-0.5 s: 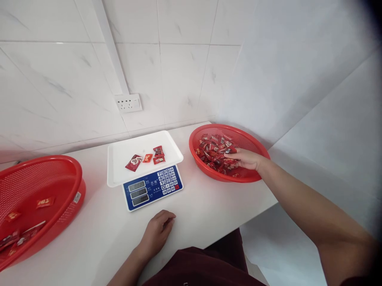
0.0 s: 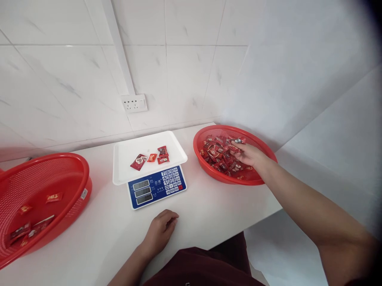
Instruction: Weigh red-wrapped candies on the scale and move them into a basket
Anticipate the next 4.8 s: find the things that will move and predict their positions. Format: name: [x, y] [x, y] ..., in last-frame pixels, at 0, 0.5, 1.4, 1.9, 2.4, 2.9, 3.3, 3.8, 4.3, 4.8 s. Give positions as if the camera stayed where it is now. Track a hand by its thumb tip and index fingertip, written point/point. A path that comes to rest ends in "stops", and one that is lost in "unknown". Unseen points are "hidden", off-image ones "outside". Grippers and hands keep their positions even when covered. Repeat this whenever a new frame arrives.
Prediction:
red candy with pale lettering: hidden hidden [172, 203] [145, 142] [148, 148] [151, 154] stops
dark red and black candy: hidden hidden hidden hidden hidden hidden [169, 209] [163, 203] [152, 165] [150, 169]
small orange-red candy: hidden hidden hidden hidden [206, 196] [190, 211] [177, 224] [179, 214] [179, 215] [179, 219]
handful of red-wrapped candies: [238, 147] [184, 187] [172, 164] [220, 169] [212, 190] [187, 224] hidden hidden hidden hidden
left hand: [175, 219]/[181, 220] [178, 202]/[181, 190] [163, 200]/[163, 199] [141, 143]/[137, 142] [161, 159]/[160, 154] [189, 222]/[196, 212] [169, 207]/[173, 206] [165, 206]/[161, 194] [150, 168]/[142, 156] [179, 223]/[183, 211]
right hand: [229, 143]/[232, 143] [183, 180]/[177, 173] [166, 162]/[166, 156] [212, 166]/[209, 158] [206, 190]/[200, 184] [184, 233]/[180, 236] [178, 222]/[170, 216] [181, 219]/[172, 209] [181, 224]/[173, 211] [179, 231]/[176, 226]

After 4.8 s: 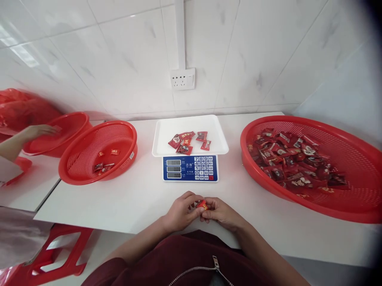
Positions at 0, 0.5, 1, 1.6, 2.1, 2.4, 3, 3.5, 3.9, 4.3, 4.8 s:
small orange-red candy: [202, 205] [202, 206] [199, 203] [197, 141] [197, 141] [192, 142] stops
left hand: [203, 208]/[209, 199] [205, 208]/[204, 209] [195, 197]/[200, 196] [193, 192]/[197, 194] [198, 198]/[201, 199] [198, 199]/[203, 201] [200, 202]/[206, 205] [196, 198]/[203, 196] [197, 201]/[205, 200] stops
right hand: [201, 216]/[199, 210] [202, 214]/[200, 222] [200, 204]/[199, 215] [205, 149]/[203, 140] [208, 143]/[200, 132] [206, 142]/[199, 134] [281, 173]/[277, 164] [199, 205]/[194, 210] [197, 203]/[197, 211] [198, 202]/[197, 211] [199, 201]/[200, 209]

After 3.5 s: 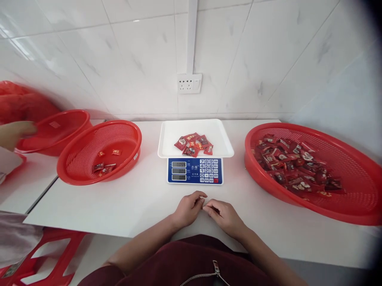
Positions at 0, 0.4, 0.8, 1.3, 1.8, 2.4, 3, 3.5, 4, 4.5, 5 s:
dark red and black candy: [190, 151] [190, 151] [190, 151] [190, 151] [190, 151] [190, 151] [190, 151] [190, 151] [190, 151] [192, 151] [180, 150]
left hand: [203, 200]/[209, 199] [204, 203]/[212, 203] [203, 203]/[212, 203] [204, 203]/[212, 204] [204, 203]/[211, 203] [204, 202]/[210, 202] [192, 167]/[192, 153] [185, 156]/[188, 147] [181, 151]/[184, 146] [197, 160]/[197, 154] [182, 156]/[182, 153]
right hand: [207, 207]/[202, 213] [204, 205]/[204, 214] [205, 205]/[204, 213] [206, 204]/[207, 212] [205, 203]/[208, 213] [206, 203]/[207, 213] [207, 203]/[210, 213] stops

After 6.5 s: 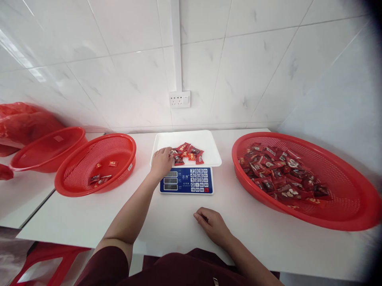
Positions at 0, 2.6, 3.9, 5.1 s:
red mesh basket: [96, 164] [96, 164] [96, 164] [82, 188]
left hand: [172, 155]/[174, 150] [202, 215]/[207, 217] [199, 215]/[206, 218] [126, 179]/[130, 178]
right hand: [197, 214]/[200, 224] [215, 237]/[212, 235] [200, 214]/[203, 223] [198, 220]/[198, 225]

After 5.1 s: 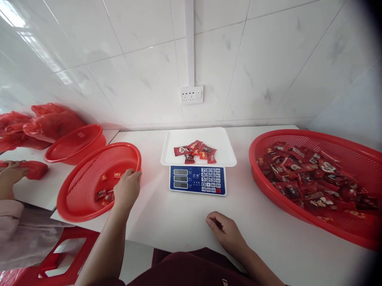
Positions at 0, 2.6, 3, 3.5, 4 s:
red mesh basket: [99, 181] hidden [130, 158] [123, 154] [123, 154]
dark red candy with white logo: [181, 150] [181, 150] [181, 150] [182, 149] [149, 161]

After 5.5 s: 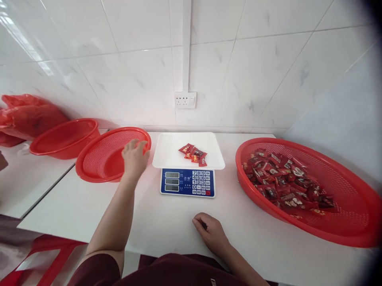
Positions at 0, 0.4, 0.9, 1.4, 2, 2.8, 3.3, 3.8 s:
red and black candy: [201, 154] [201, 154] [201, 154] [201, 154] [201, 154] [186, 143] [134, 160] [134, 160]
red candy with pale lettering: [186, 149] [189, 149] [145, 144] hidden hidden hidden hidden hidden
left hand: [150, 151]/[149, 143] [183, 150]/[186, 151] [151, 145]/[150, 141] [185, 156]/[188, 157] [145, 168]/[147, 167] [194, 221]/[199, 221] [193, 219]/[198, 220] [192, 219]/[197, 220]
right hand: [195, 219]/[195, 227] [196, 219]/[195, 226] [196, 220]/[194, 227] [196, 221]/[193, 227] [200, 204]/[196, 203] [186, 145]/[184, 142] [194, 160]/[193, 154] [196, 161]/[190, 158]

